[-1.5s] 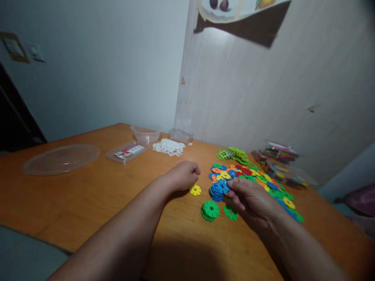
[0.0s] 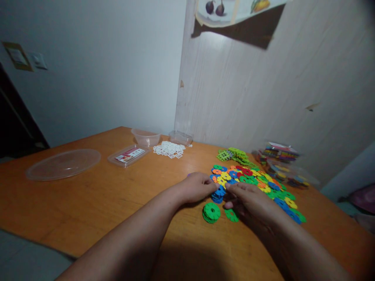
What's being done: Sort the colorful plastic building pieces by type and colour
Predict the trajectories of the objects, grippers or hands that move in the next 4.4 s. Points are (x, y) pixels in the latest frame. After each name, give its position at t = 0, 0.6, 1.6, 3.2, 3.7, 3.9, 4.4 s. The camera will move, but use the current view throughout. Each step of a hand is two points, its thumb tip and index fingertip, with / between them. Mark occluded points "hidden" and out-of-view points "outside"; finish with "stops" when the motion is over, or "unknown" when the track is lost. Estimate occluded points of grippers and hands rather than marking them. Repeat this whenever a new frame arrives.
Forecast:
stack of blue flower discs: (218, 194) (208, 192) (197, 191) stops
green flower disc: (232, 215) (232, 215) (231, 213) (213, 210) stops
left hand: (219, 188)/(211, 195) (207, 190)/(203, 196) (201, 188)/(192, 192) (193, 184)/(194, 185) (188, 171)/(188, 174) (187, 171)/(188, 175) unknown
right hand: (225, 184)/(226, 195) (212, 187)/(215, 196) (225, 205)/(231, 205) (216, 205)/(220, 207) (223, 186)/(219, 183) (208, 189)/(205, 188) (203, 190)/(204, 187)

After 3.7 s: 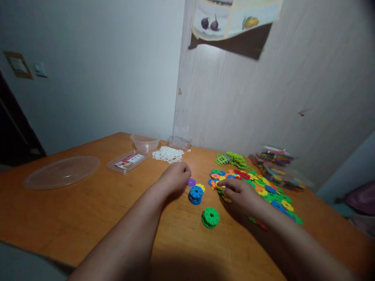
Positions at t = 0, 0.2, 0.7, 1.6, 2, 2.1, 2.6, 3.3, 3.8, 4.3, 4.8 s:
yellow flower disc: (200, 187) (201, 187) (201, 188) (207, 194) (207, 194) (207, 194) (207, 194) hidden hidden hidden hidden
right hand: (222, 191)/(217, 188) (207, 194)/(204, 193) (203, 195)/(203, 192) (225, 184)/(224, 181) (230, 177)/(228, 177) (230, 180)/(228, 182) (232, 176)/(231, 179) (214, 192)/(216, 195) (213, 190)/(215, 194) (209, 190)/(211, 195) (204, 195)/(206, 194)

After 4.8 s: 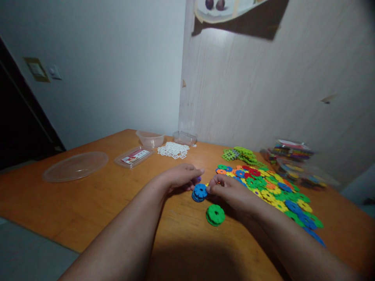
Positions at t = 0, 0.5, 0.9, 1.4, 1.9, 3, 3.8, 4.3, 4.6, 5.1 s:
yellow flower disc: hidden hidden (226, 182) (226, 182) (226, 182) hidden (222, 180) (211, 189) stops
left hand: (207, 171)/(200, 181) (203, 179)/(197, 181) stops
right hand: (208, 191)/(211, 190) (205, 196)/(209, 190) (238, 178)/(240, 180) (236, 196)/(235, 189) (233, 193)/(236, 188) (223, 181)/(223, 177) (222, 185)/(225, 182) (220, 188)/(221, 185) (237, 193)/(241, 191) (236, 199)/(239, 195)

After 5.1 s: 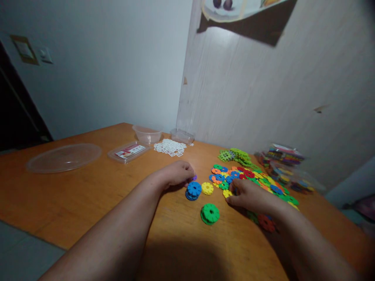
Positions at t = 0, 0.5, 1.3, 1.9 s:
yellow flower disc: (227, 194) (218, 186) (207, 187) (207, 187)
right hand: (230, 199)/(233, 195) (220, 193)/(225, 189) (217, 184)/(221, 182) (229, 200)/(234, 197)

